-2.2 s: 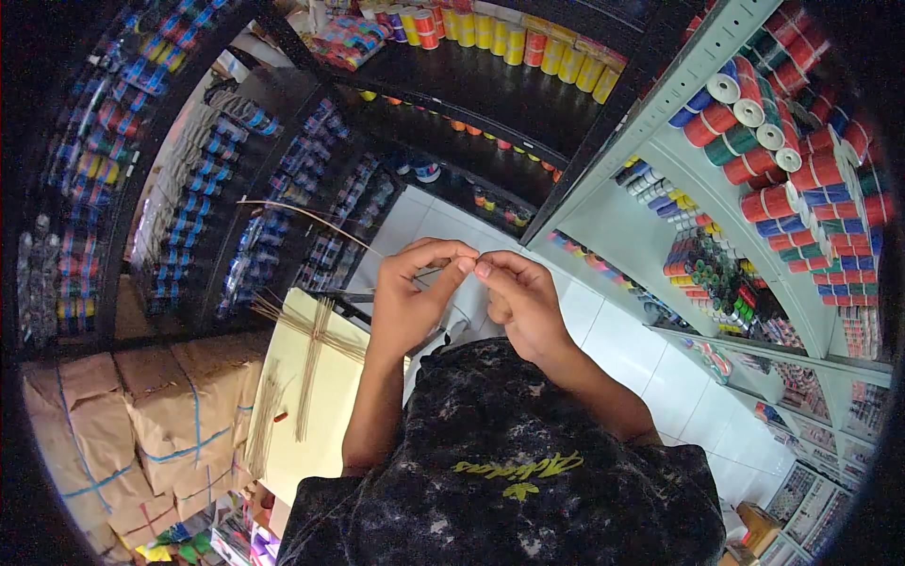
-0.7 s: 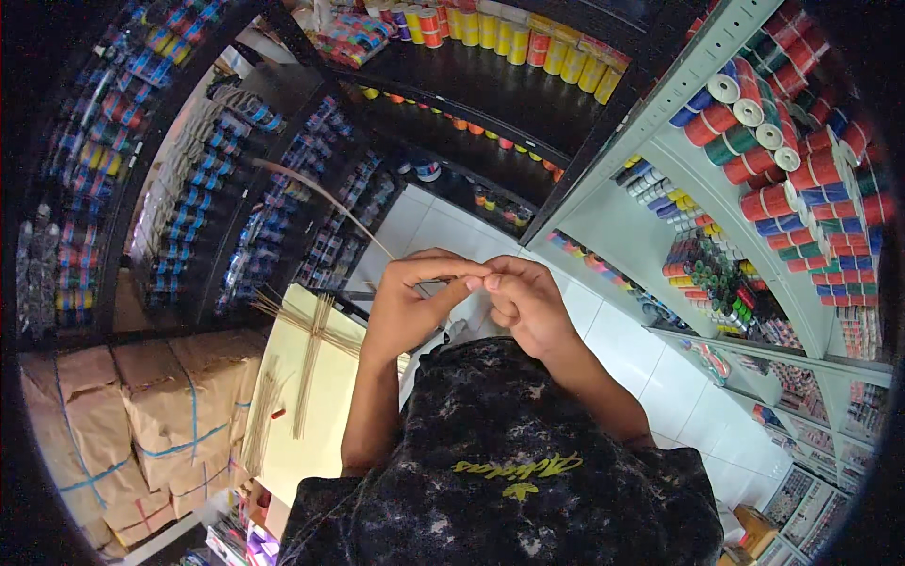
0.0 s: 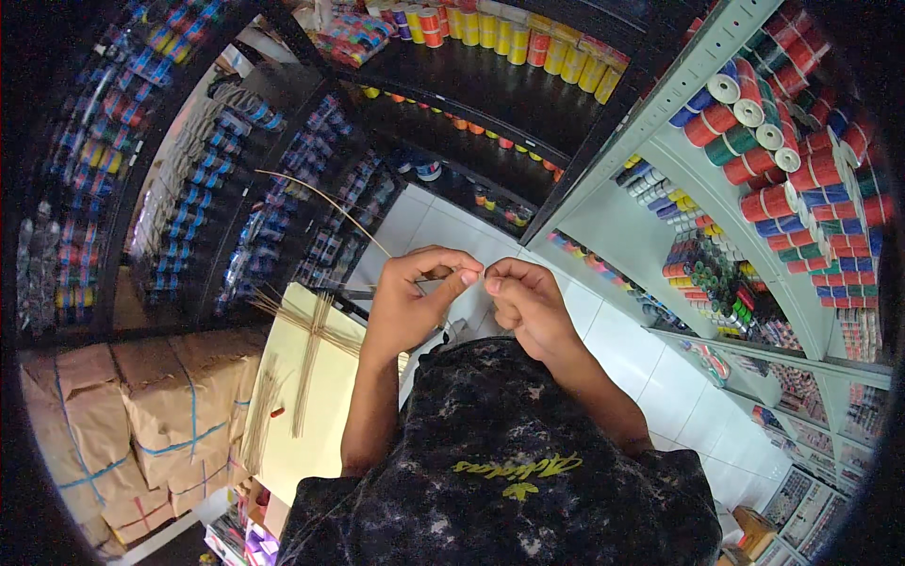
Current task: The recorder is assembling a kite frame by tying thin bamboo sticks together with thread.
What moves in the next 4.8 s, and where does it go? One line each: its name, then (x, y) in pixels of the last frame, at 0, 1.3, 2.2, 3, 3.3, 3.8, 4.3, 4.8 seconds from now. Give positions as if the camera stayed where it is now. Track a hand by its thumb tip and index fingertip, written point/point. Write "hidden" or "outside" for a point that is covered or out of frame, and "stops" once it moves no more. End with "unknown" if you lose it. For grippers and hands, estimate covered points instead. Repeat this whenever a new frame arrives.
left hand: (472, 275)/(476, 267) (473, 274)/(476, 262) (471, 282)/(477, 267) (474, 290)/(476, 280) stops

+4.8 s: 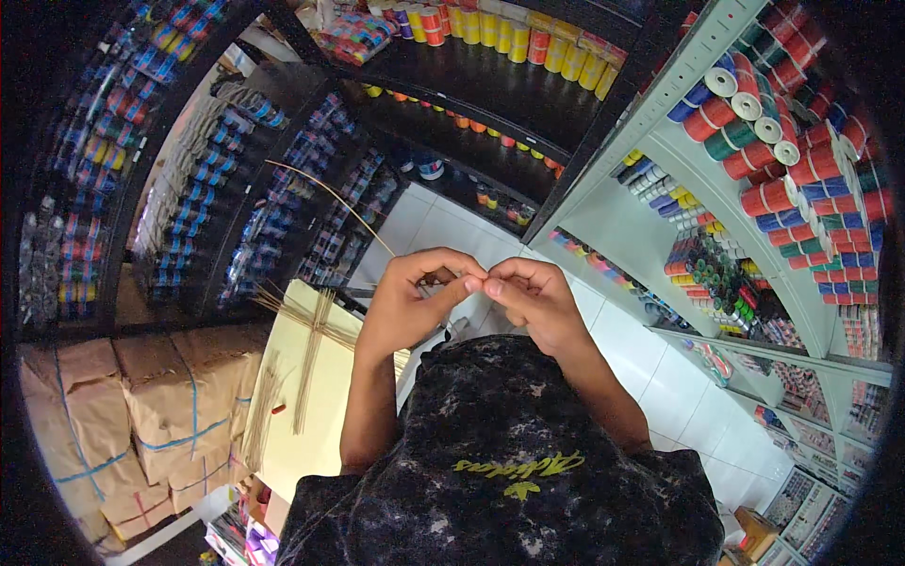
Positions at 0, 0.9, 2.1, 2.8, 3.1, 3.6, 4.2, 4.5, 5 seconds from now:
thin bamboo kite frame: (358, 216) (353, 222) (257, 231) (342, 273) (368, 287) (376, 300) (328, 296) (326, 294) (326, 316)
left hand: (477, 284)/(481, 276) (474, 279)/(479, 273) (331, 188)/(336, 184) (311, 219)/(313, 217) (332, 238)/(338, 236) (334, 273)/(336, 273) (393, 332)/(401, 329) (386, 331)/(391, 322) (382, 343)/(389, 327)
right hand: (490, 285)/(482, 284) (487, 284)/(486, 281) (466, 290)/(449, 261) (440, 335)/(430, 332) (437, 337)/(436, 341) (427, 347)/(430, 351) (410, 362)/(418, 364) (418, 364)/(410, 359) (387, 346)/(374, 335)

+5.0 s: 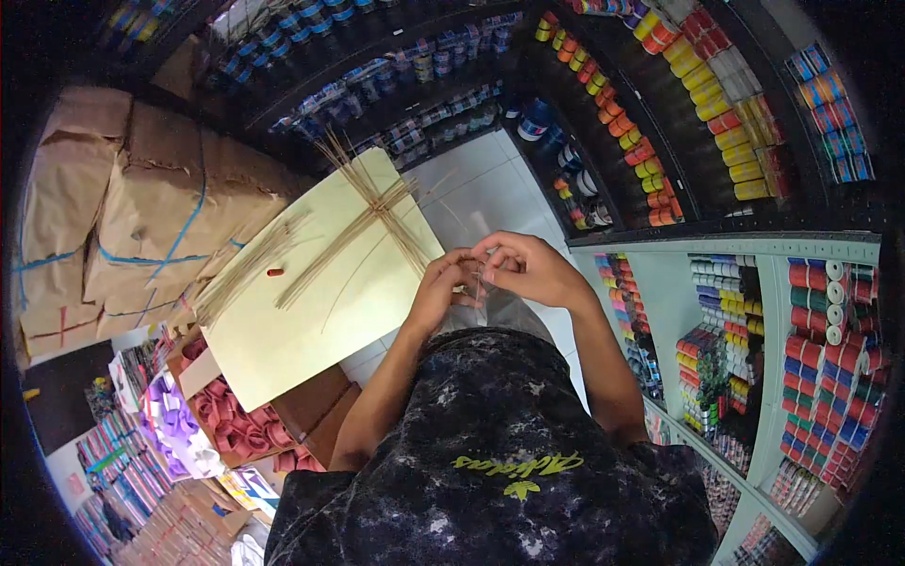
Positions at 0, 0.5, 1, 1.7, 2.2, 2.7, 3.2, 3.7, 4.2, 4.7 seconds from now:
thin bamboo kite frame: (428, 207) (427, 210) (424, 210) (423, 204) (425, 195) (428, 200) (421, 202) (404, 215) (390, 220) (394, 219)
left hand: (471, 268)/(483, 256) (460, 283)/(476, 261) (453, 288)/(473, 265) (455, 289)/(477, 261) (454, 288)/(479, 257) (456, 285)/(476, 258) (460, 290)/(479, 262) (463, 276)/(474, 263) (459, 264)/(456, 263) (466, 270)/(463, 256)
right hand: (487, 277)/(477, 257) (493, 268)/(485, 250) (488, 280)/(479, 245) (471, 291)/(473, 255) (478, 287)/(484, 255) (480, 291)/(485, 271) (479, 302)/(476, 294) (484, 285)/(483, 280) (516, 268)/(511, 268) (579, 247)/(573, 240)

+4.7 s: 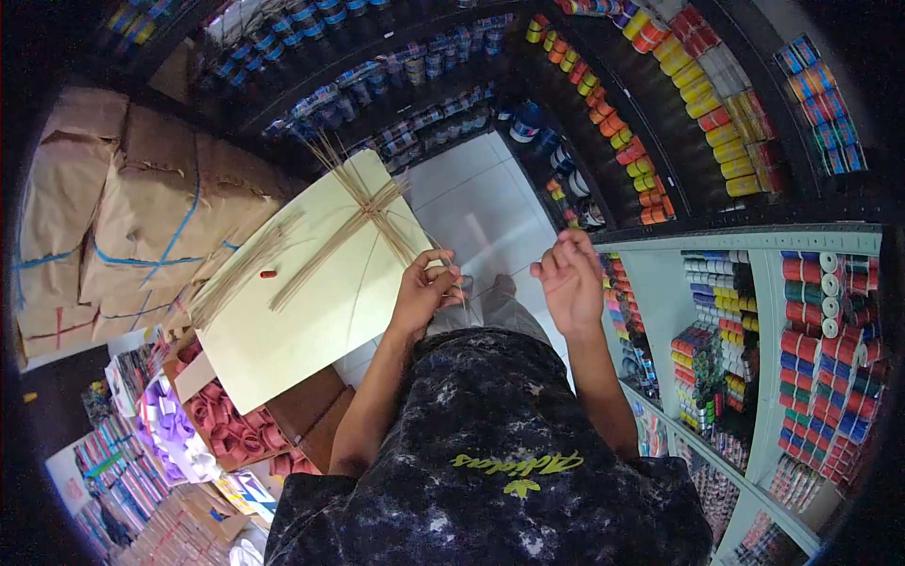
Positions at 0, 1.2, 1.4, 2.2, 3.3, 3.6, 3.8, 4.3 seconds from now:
thin bamboo kite frame: (385, 219) (417, 162) (422, 160) (434, 157) stops
left hand: (456, 270)/(453, 255) (492, 261)/(486, 241) (497, 262)/(491, 242) (507, 263)/(501, 242) (502, 263)/(497, 243) stops
right hand: (568, 244)/(562, 237) (498, 297)/(499, 297) (503, 296)/(506, 299) (513, 296)/(515, 297) stops

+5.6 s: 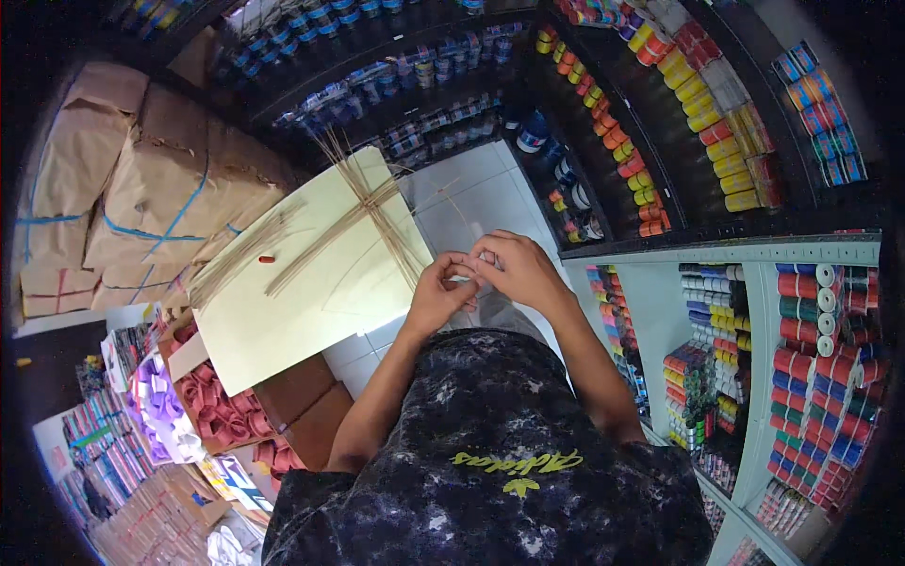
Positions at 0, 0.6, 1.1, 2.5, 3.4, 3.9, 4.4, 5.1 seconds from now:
left hand: (473, 281)/(473, 262) (459, 272)/(468, 259) (461, 272)/(470, 257) (461, 271)/(468, 256) (461, 269)/(469, 253) (460, 266)/(467, 252) (472, 264)/(479, 265) (469, 269)/(475, 268)
right hand: (477, 263)/(481, 256) (495, 269)/(489, 257) (494, 268)/(489, 246) (478, 270)/(478, 242) (483, 271)/(478, 270) (481, 284)/(478, 276) (480, 290)/(478, 283) (493, 281)/(491, 281)

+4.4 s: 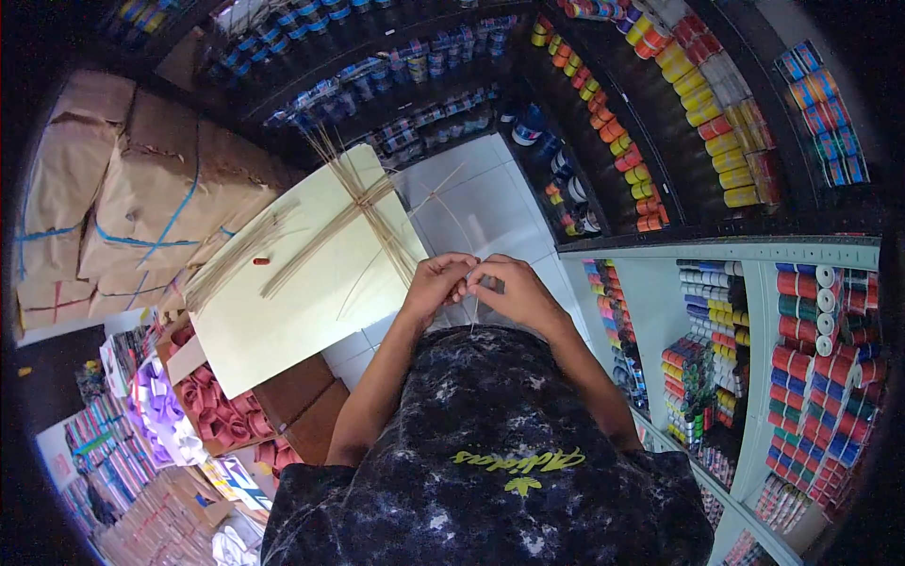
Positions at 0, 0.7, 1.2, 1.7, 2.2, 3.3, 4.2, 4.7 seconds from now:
right hand: (477, 290)/(475, 283) (490, 281)/(488, 281) (601, 216)/(591, 214) (495, 277)/(493, 236) (486, 287)/(482, 281) (486, 305)/(483, 301) (492, 307)/(489, 307) (495, 300)/(494, 299)

